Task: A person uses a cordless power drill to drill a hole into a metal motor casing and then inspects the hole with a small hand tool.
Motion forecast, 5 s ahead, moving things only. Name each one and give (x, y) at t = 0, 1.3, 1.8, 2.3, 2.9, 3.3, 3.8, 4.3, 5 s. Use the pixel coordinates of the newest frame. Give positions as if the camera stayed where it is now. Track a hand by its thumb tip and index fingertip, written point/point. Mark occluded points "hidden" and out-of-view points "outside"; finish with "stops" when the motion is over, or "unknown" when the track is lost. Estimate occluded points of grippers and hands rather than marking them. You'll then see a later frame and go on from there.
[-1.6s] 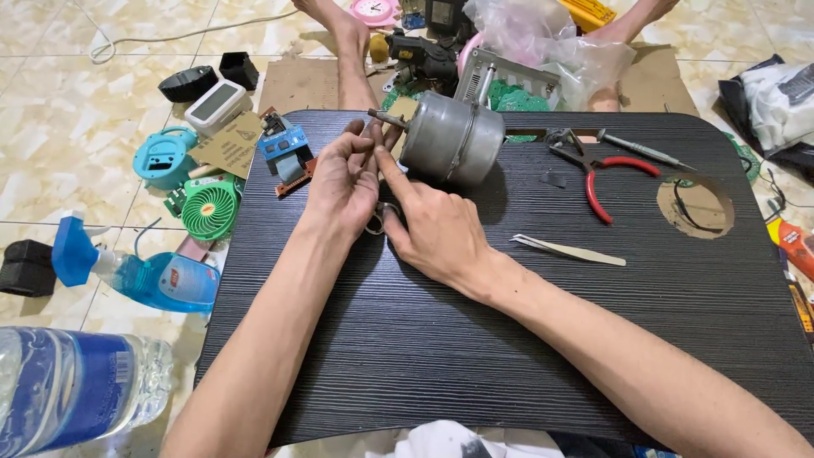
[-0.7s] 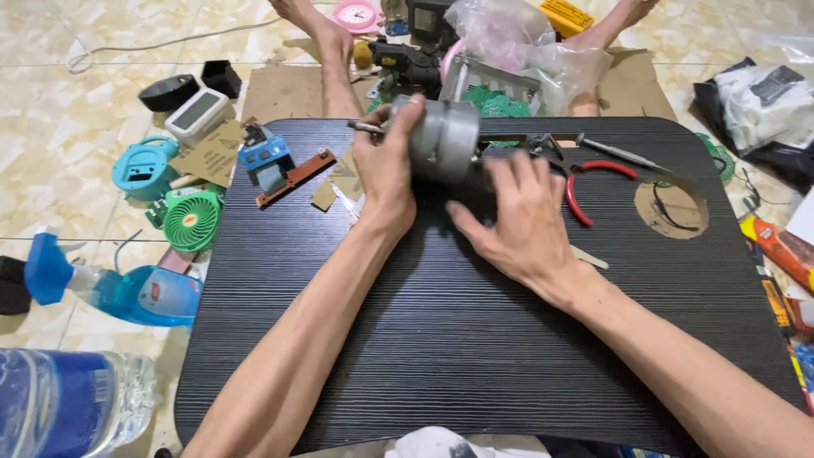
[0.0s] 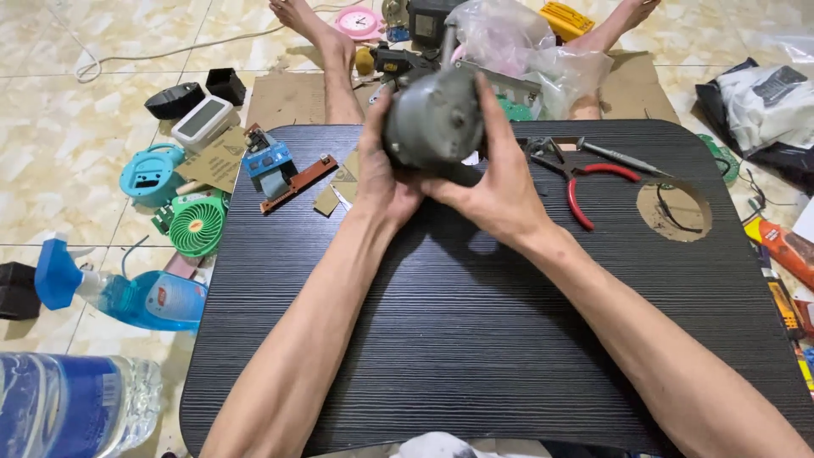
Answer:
grey metal fan motor: (434, 122) (399, 109) (403, 109) (423, 113) stops
curved metal tweezers: hidden (489, 194) (497, 156) (505, 162) (514, 161) stops
left hand: (387, 100)/(408, 87) (350, 95)/(402, 100) (356, 97)/(405, 102) (370, 94)/(413, 102) (370, 92)/(415, 102) (376, 91)/(414, 103) (370, 88)/(411, 102) stops
right hand: (422, 189)/(478, 73) (486, 169)/(472, 141) (508, 124)/(471, 136) (476, 146)/(469, 133) (479, 149)/(485, 138) (476, 150)/(489, 146) (464, 150)/(485, 139) (467, 155)/(480, 154) (464, 158)/(485, 154)

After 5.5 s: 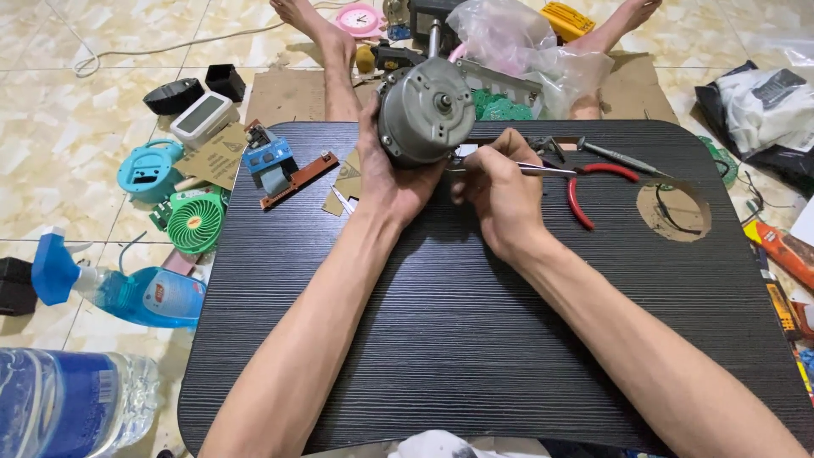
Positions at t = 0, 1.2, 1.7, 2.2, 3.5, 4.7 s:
grey metal fan motor: (429, 112) (417, 109) (414, 113) (415, 109) (434, 120) (470, 149)
curved metal tweezers: (518, 167) (513, 157) (500, 155) (534, 172) (541, 175) (533, 183)
left hand: (373, 87)/(416, 100) (364, 92)/(408, 101) (363, 95)/(412, 97) (366, 96)/(408, 101) (384, 98)/(422, 104) (452, 106)/(426, 111)
right hand: (467, 158)/(486, 159) (461, 150)/(479, 156) (446, 162)/(461, 158) (482, 168)/(489, 157) (493, 176)/(504, 170) (504, 147)/(512, 103)

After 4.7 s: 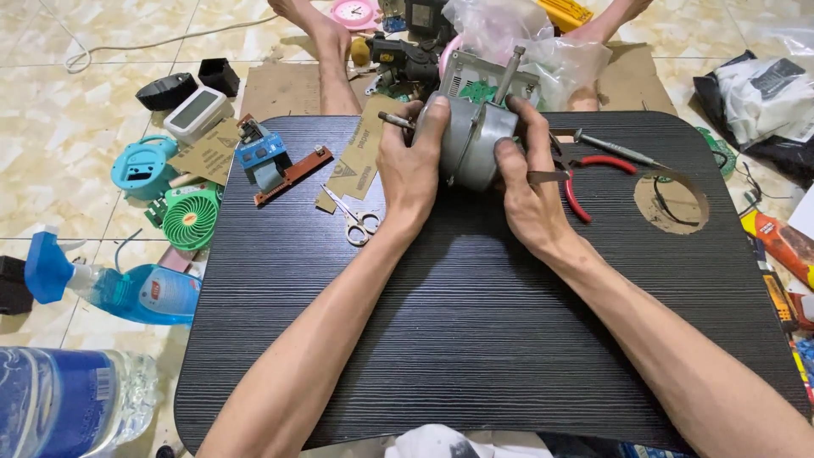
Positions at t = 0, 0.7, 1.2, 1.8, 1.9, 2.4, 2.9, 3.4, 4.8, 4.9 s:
grey metal fan motor: (468, 142) (462, 141) (474, 135) (464, 147) (466, 147) (475, 145) (495, 155) (487, 155) (452, 133) (454, 134)
curved metal tweezers: (532, 177) (534, 132) (536, 136) (539, 140) (540, 133) (551, 134) (561, 134) (560, 142) (531, 188) (520, 188)
red-handled pliers: (576, 169) (576, 169) (576, 169) (576, 169) (576, 169) (576, 169) (576, 169) (576, 169) (576, 169) (597, 161)
left hand: (448, 98)/(423, 104) (461, 110)/(428, 96) (415, 111)/(448, 82) (432, 119)/(427, 104) (454, 128)/(430, 106) (499, 161)/(444, 116) (508, 245)/(480, 111) (440, 118)/(457, 107) (433, 103)/(420, 102) (436, 102)/(418, 100)
right hand: (502, 141)/(510, 95) (498, 94)/(471, 92) (531, 97)/(511, 95) (511, 121)/(494, 101) (514, 110)/(494, 95) (536, 100)/(522, 119) (543, 111)/(518, 103) (529, 112)/(507, 114) (504, 189)/(535, 145) (522, 194)/(536, 154)

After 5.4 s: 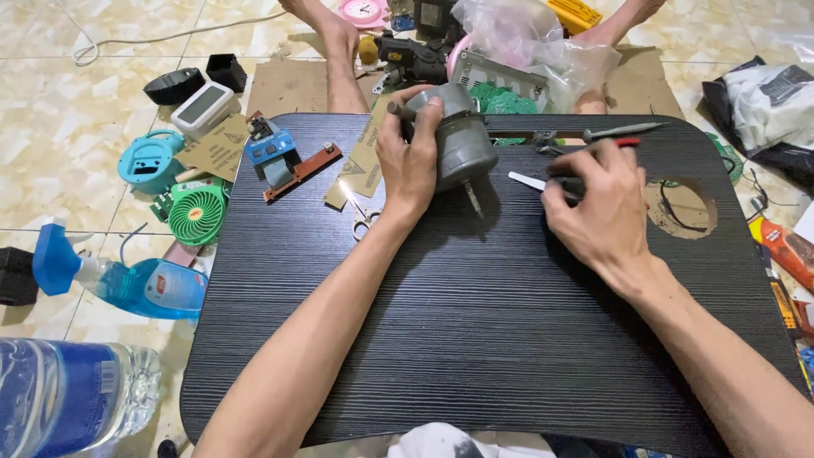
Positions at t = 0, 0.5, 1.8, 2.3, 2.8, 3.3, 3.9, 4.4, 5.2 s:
red-handled pliers: (617, 153) hidden (614, 181) stops
small dark sandpaper scrap: hidden hidden (559, 179) (536, 169) (511, 158) (484, 147) (468, 156) (456, 155) (470, 146)
left hand: (437, 106)/(431, 93) (453, 93)/(439, 97) (415, 123)/(413, 95) (480, 93)/(435, 73) (448, 95)/(431, 80) (430, 102)/(426, 75) (412, 95)/(420, 93) (402, 102)/(420, 89) (403, 100)/(419, 89)
right hand: (556, 186)/(557, 169) (578, 171)/(590, 160) (474, 213)/(477, 191) (553, 176)/(551, 166) (531, 138)/(533, 129) (491, 159)/(488, 140) (474, 165)/(466, 152) (468, 174)/(461, 152) (479, 156)/(474, 139)

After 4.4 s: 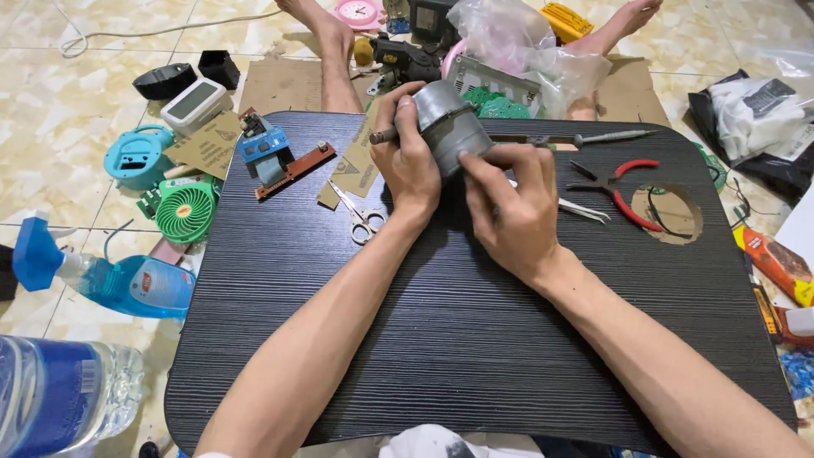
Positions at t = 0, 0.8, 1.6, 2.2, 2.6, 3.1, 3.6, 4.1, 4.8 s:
small dark sandpaper scrap: (460, 158) (474, 149) (464, 157) (482, 145) (464, 160) (475, 150) (477, 144) (469, 145) (457, 153)
right hand: (471, 176)/(465, 154) (482, 159)/(478, 143) (467, 170)/(464, 151) (486, 153)/(484, 140) (467, 167)/(463, 160) (481, 154)/(473, 150) (482, 152)/(480, 139) (474, 149)/(468, 140) (466, 158)/(454, 153)

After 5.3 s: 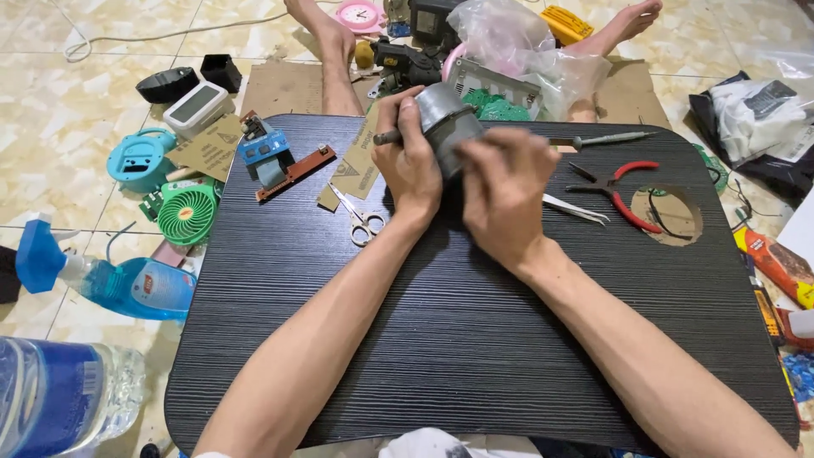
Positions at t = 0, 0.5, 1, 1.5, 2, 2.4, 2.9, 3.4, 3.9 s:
grey metal fan motor: (448, 130) (446, 131) (437, 137) stops
small dark sandpaper scrap: (459, 148) (450, 151) (457, 146) (442, 160) (457, 146) (478, 134) (477, 138) (475, 139) (476, 153)
left hand: (413, 100)/(427, 89) (412, 102)/(426, 91) (396, 114)/(412, 100) stops
right hand: (465, 152)/(454, 146) (459, 158)/(447, 148) (465, 155)/(452, 143) (450, 168)/(438, 156) (465, 154)/(452, 145) (485, 140)/(473, 130) (484, 142)/(474, 135) (481, 145)/(472, 140) (476, 162)/(471, 152)

